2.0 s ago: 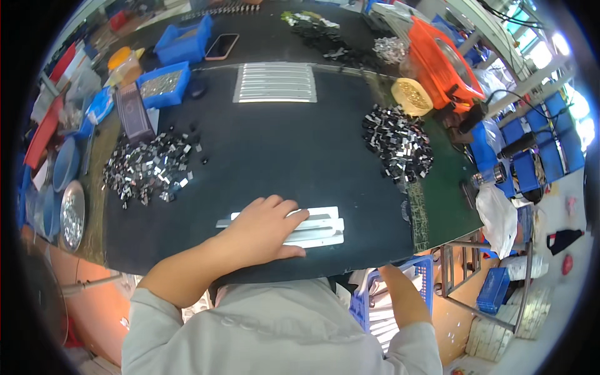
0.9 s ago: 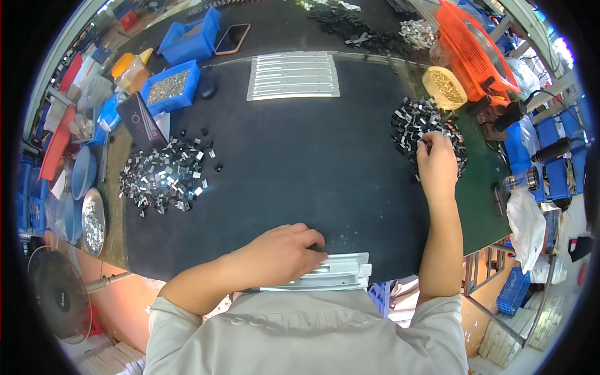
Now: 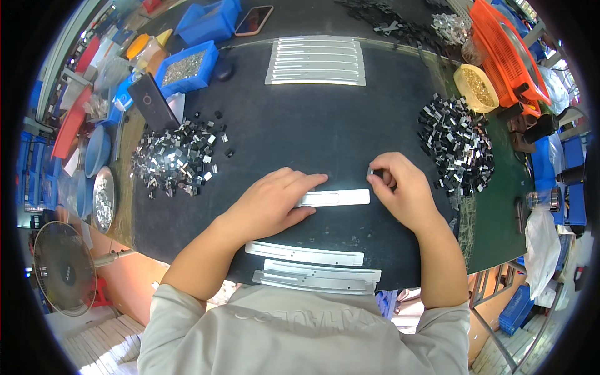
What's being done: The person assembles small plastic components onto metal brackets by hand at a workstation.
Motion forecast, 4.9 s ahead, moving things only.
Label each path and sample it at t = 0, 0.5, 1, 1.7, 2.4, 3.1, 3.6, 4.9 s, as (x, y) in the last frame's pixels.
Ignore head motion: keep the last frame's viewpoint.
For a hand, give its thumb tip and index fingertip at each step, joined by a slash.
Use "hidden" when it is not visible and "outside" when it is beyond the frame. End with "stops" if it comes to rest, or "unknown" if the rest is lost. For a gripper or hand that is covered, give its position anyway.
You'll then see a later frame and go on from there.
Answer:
small black and silver clip: (371, 173) (330, 197) (336, 198) (339, 198) hidden hidden hidden hidden
left hand: (309, 210)/(325, 177) (314, 209)/(327, 174) (315, 211)/(324, 200) (316, 210)/(334, 199) (197, 149)/(199, 138) (223, 154)/(217, 146) (222, 154)/(221, 147) (295, 213)/(297, 204)
right hand: (372, 183)/(372, 165) (336, 207)/(337, 200) (341, 212)/(340, 186) (340, 211)/(340, 188) (356, 187)/(355, 177) (361, 185)/(358, 177) (357, 183)/(354, 173) (325, 187)/(330, 174)

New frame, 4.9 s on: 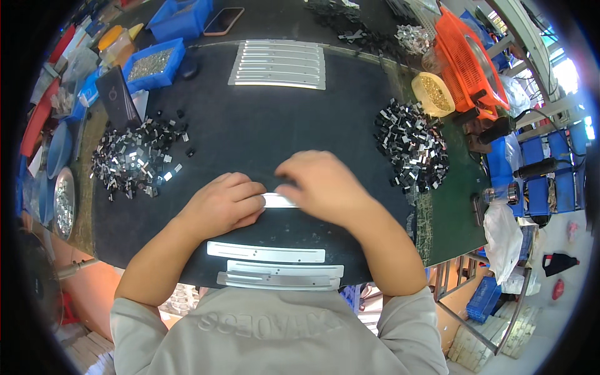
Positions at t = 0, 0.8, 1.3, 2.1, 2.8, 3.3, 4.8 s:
long silver metal bracket: (272, 200) (272, 179) (277, 102) (277, 91) stops
long silver metal bracket: (265, 254) (265, 254) (265, 254) (265, 254) (271, 215) stops
small black and silver clip: hidden (343, 158) (337, 162) (328, 169) (330, 176) (291, 210) hidden
left hand: (256, 214)/(259, 204) (258, 189)/(259, 170) (265, 108)/(263, 93) (281, 134)/(282, 119) (267, 232)/(282, 223) (274, 224)/(280, 212) (157, 178)/(153, 161)
right hand: (286, 187)/(290, 174) (348, 162)/(350, 152) (339, 169)/(342, 163) (331, 172)/(332, 166) (330, 177)/(333, 171) (300, 219)/(297, 212) (308, 212)/(306, 189)

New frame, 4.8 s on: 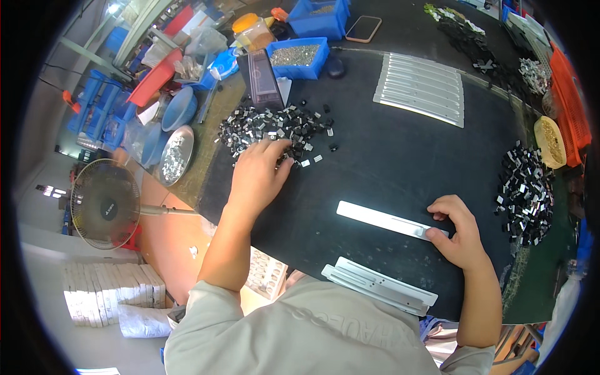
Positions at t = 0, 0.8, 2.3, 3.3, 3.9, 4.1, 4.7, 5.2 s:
long silver metal bracket: (394, 223) (391, 222) (399, 223) (396, 223) (396, 222) (400, 224) (397, 223) (402, 201)
left hand: (291, 161)/(291, 144) (316, 198)/(316, 183) (384, 229)/(395, 224) (381, 232)/(395, 227) (378, 229)/(389, 216) (381, 231)/(392, 211) (378, 228)/(394, 208) (385, 205)/(391, 189)
right hand: (426, 234)/(431, 211) (429, 229)/(430, 203) (423, 227)/(426, 198) (407, 223)/(408, 214) (468, 192)/(480, 186) (495, 198)/(500, 191) (454, 197)/(455, 189) (455, 197)/(461, 190)

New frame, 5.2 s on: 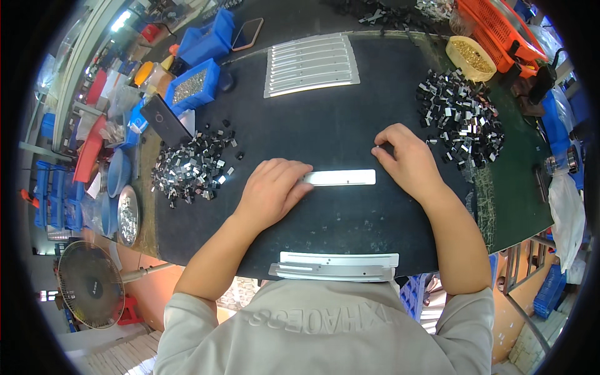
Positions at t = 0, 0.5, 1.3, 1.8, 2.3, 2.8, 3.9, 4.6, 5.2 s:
long silver metal bracket: (321, 178) (313, 100) (309, 96) stops
long silver metal bracket: (326, 272) (326, 272) (326, 272) (326, 266) (312, 213) (306, 209) (310, 208) stops
small black and silver clip: (376, 146) (381, 140) (376, 142) (379, 140) (380, 140) (341, 189) (336, 203) hidden hidden
left hand: (307, 188)/(305, 172) (302, 110)/(297, 98) (335, 250)/(342, 235) (325, 269)/(338, 249) (320, 227)/(328, 209) (317, 218)/(318, 179) (320, 220)/(330, 205) (325, 224)/(338, 207) (202, 187)/(194, 179)
right hand: (376, 152)/(380, 143) (381, 143)/(386, 138) (379, 147)/(382, 140) (380, 144)/(382, 134) (381, 146)/(383, 136) (349, 200)/(346, 191) (347, 216)/(345, 197) (340, 218)/(343, 207) (349, 205)/(343, 186)

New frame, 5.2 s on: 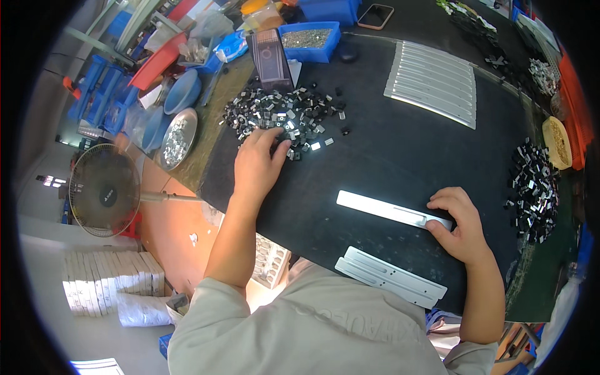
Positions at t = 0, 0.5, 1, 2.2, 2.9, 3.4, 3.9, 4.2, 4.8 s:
long silver metal bracket: (395, 212) (395, 214) (395, 212) (401, 215) (400, 214) (397, 205) (394, 193) (400, 181) (426, 118)
small black and silver clip: hidden hidden hidden hidden hidden hidden (503, 203) (476, 194) (475, 191)
left hand: (285, 143)/(279, 131) (299, 173)/(294, 160) (316, 192)/(315, 184) (389, 226)/(393, 216) (389, 225)/(394, 216) (381, 212)/(390, 204) (379, 201)/(384, 183) (384, 185)/(388, 170) (420, 120)/(421, 107)
right hand: (427, 226)/(432, 207) (428, 223)/(433, 207) (427, 217)/(430, 202) (430, 216)/(430, 205) (407, 214)/(417, 209) (524, 185)/(531, 175) (503, 208)/(507, 196) (480, 198)/(482, 189) (469, 198)/(477, 176)

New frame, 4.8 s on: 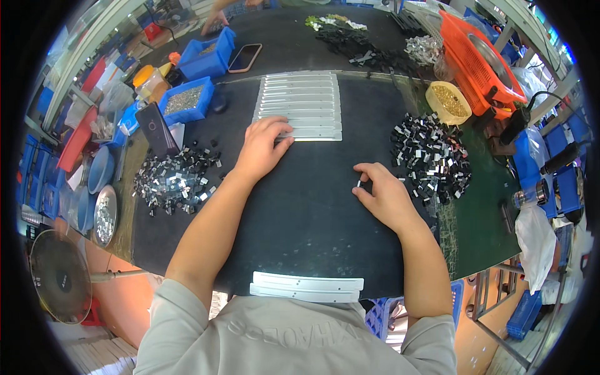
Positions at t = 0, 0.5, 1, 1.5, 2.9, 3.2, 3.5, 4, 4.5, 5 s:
long silver metal bracket: (307, 282) (310, 282) (291, 238) (294, 238) (285, 236) (287, 237) (288, 239) (289, 238) (289, 239) (301, 236)
small black and silver clip: (360, 184) (349, 186) (333, 199) (304, 236) hidden hidden hidden hidden hidden hidden
left hand: (290, 142)/(288, 131) (309, 274)/(316, 262) (285, 252)/(293, 239) (294, 250)/(296, 239) unknown
right hand: (356, 192)/(357, 170) (351, 192)/(356, 181) (334, 207)/(338, 200) (312, 248)/(313, 239) (327, 220)/(327, 206) (327, 222)/(326, 207) (332, 221)/(330, 209) (334, 218)/(333, 207) (333, 221)/(330, 210) (324, 221)/(322, 209)

